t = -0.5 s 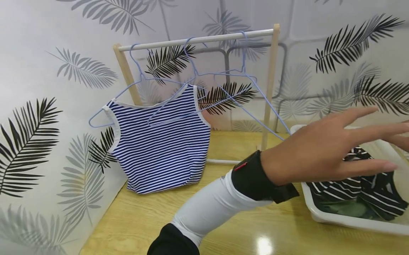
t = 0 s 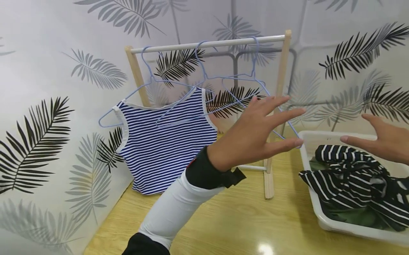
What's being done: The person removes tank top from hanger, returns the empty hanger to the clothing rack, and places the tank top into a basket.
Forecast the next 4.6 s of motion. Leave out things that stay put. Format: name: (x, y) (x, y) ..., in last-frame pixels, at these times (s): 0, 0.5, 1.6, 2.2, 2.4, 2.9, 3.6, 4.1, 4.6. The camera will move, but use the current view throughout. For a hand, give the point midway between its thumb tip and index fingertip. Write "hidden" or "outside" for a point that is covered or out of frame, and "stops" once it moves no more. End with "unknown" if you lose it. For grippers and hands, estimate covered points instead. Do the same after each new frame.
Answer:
blue and white striped tank top: (166, 143) (166, 143) (166, 143) (166, 143) (166, 143) (166, 143) (143, 129) (103, 134) hidden
light blue wire hanger: (154, 92) (154, 92) (154, 92) (154, 91) (154, 91) (151, 89) (117, 72) (50, 57) hidden
left hand: (295, 126) (238, 123) (136, 99) (136, 106) (134, 108) (129, 104) (94, 97) (20, 91) unknown
right hand: (346, 125) (307, 124) (273, 104) (271, 103) stops

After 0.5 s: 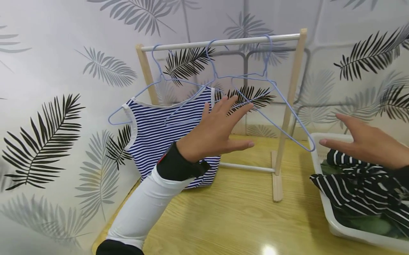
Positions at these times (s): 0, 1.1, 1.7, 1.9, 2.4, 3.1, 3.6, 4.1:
blue and white striped tank top: (167, 137) (167, 137) (167, 137) (167, 137) (167, 137) (155, 129) (118, 132) hidden
light blue wire hanger: (163, 91) (163, 91) (164, 90) (164, 89) (161, 87) (129, 70) (65, 54) hidden
left hand: (249, 124) (146, 98) (145, 105) (143, 107) (138, 103) (105, 95) (34, 88) unknown
right hand: (321, 126) (284, 104) (282, 104) stops

